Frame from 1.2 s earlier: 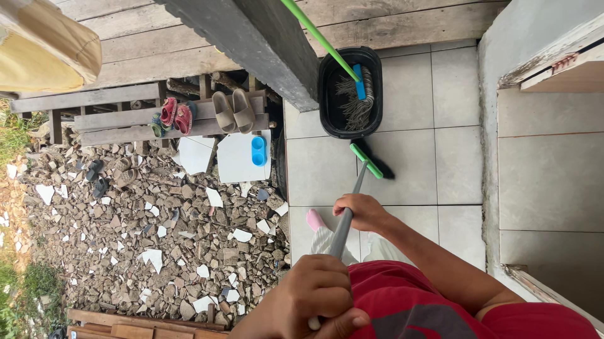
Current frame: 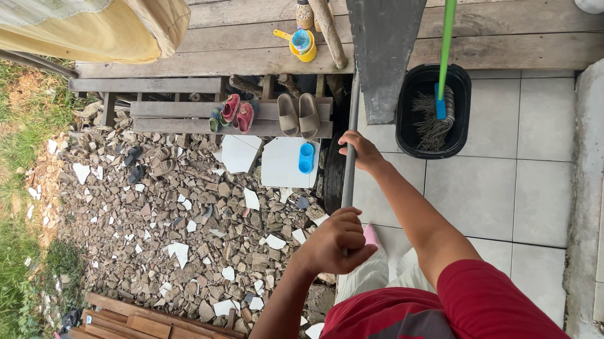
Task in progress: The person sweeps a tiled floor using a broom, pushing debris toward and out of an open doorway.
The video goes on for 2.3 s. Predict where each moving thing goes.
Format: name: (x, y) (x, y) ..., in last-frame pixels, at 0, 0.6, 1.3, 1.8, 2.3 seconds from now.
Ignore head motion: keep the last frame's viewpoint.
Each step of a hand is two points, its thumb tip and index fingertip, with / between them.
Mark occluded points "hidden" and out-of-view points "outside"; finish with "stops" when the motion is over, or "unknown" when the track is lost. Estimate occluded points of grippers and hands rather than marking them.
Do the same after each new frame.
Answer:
green broom with grey handle: (351, 160) (334, 172) (423, 232) (310, 213) (386, 236)
left hand: (375, 248)/(348, 253) (357, 261)/(321, 267) (359, 263)/(340, 270) (323, 316)/(285, 314) (308, 282)/(281, 279)
right hand: (340, 150)/(341, 144) (323, 159)/(324, 159) (403, 227)/(403, 229) (295, 202)/(299, 201) (369, 229)/(371, 231)

